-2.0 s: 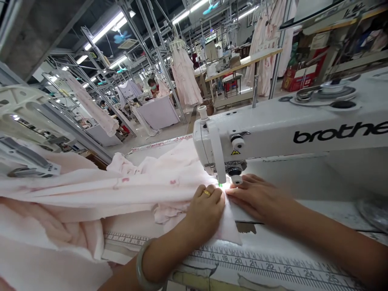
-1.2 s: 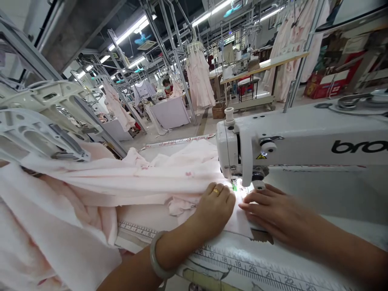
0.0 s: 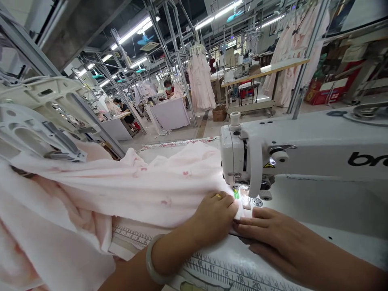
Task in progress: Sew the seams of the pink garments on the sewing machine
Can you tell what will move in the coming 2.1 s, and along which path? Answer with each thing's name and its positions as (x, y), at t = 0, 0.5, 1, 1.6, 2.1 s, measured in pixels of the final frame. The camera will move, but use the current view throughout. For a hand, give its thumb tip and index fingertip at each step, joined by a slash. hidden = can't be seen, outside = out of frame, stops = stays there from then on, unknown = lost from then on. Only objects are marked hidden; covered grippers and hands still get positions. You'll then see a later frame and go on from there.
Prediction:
left hand: (232, 214)/(233, 213) (231, 217)/(230, 219) (240, 219)/(235, 226) (240, 224)/(237, 225) (235, 212)/(236, 211)
right hand: (249, 241)/(231, 229) (255, 223)/(243, 222) (251, 231)/(251, 241) (252, 223)/(240, 220) (253, 216)/(235, 203)

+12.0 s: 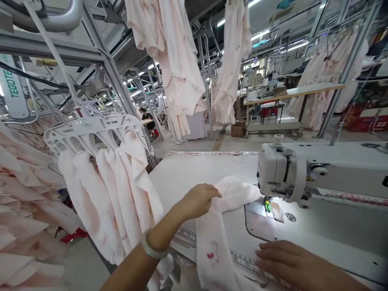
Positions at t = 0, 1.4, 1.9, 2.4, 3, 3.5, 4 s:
long curved pink fabric piece: (211, 226) (217, 221) (215, 214) (213, 211) (216, 207) (215, 211) (215, 202)
left hand: (208, 199)/(222, 199) (265, 228)/(274, 218) (259, 215)/(256, 212) (262, 219)/(269, 220) (255, 210)/(266, 213) (258, 222)/(272, 222) (254, 213)/(271, 219)
right hand: (277, 287)/(256, 260) (287, 250)/(270, 235) (284, 246)/(269, 228) (283, 238)/(269, 220) (287, 235)/(272, 221) (289, 234)/(275, 224) (290, 230)/(280, 224)

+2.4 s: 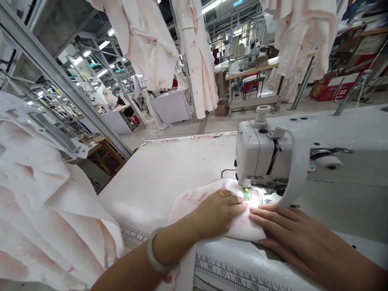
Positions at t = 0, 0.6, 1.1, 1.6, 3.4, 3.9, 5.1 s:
long curved pink fabric piece: (185, 212) (190, 206) (187, 211) (187, 200) (189, 197) (180, 224) (194, 234)
left hand: (239, 212)/(247, 210) (233, 202)/(245, 203) (235, 216)/(251, 213) (231, 206)/(249, 210) (233, 200)/(247, 199) (218, 181)/(224, 176) (241, 205)/(237, 193)
right hand: (262, 238)/(246, 215) (266, 230)/(250, 214) (268, 231)/(253, 218) (270, 225)/(258, 217) unknown

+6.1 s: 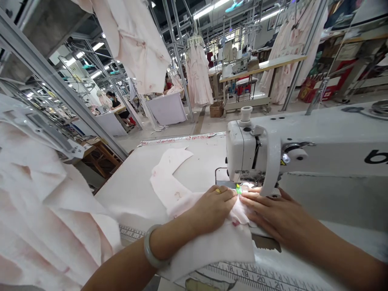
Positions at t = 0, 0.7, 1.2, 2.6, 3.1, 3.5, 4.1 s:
long curved pink fabric piece: (191, 209) (191, 207) (190, 203) (189, 195) (188, 194) (198, 210) (219, 249)
left hand: (232, 209)/(239, 201) (234, 215)/(241, 214) (235, 209)/(238, 206) (226, 197)/(236, 196) (224, 197)/(236, 193) unknown
right hand: (249, 214)/(234, 202) (261, 215)/(247, 218) (258, 213)/(241, 204) (255, 211)/(251, 200) (258, 205)/(256, 198) (258, 217)/(244, 206) (246, 248)/(231, 226)

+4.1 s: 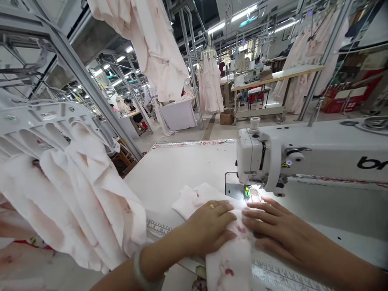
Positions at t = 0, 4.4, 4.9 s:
large pink garment panel: (109, 184) (168, 207) (172, 195)
left hand: (235, 236)/(236, 223) (241, 201)/(244, 195) (243, 192)/(239, 191)
right hand: (254, 244)/(240, 224) (263, 247)/(241, 226) (264, 225)/(252, 215)

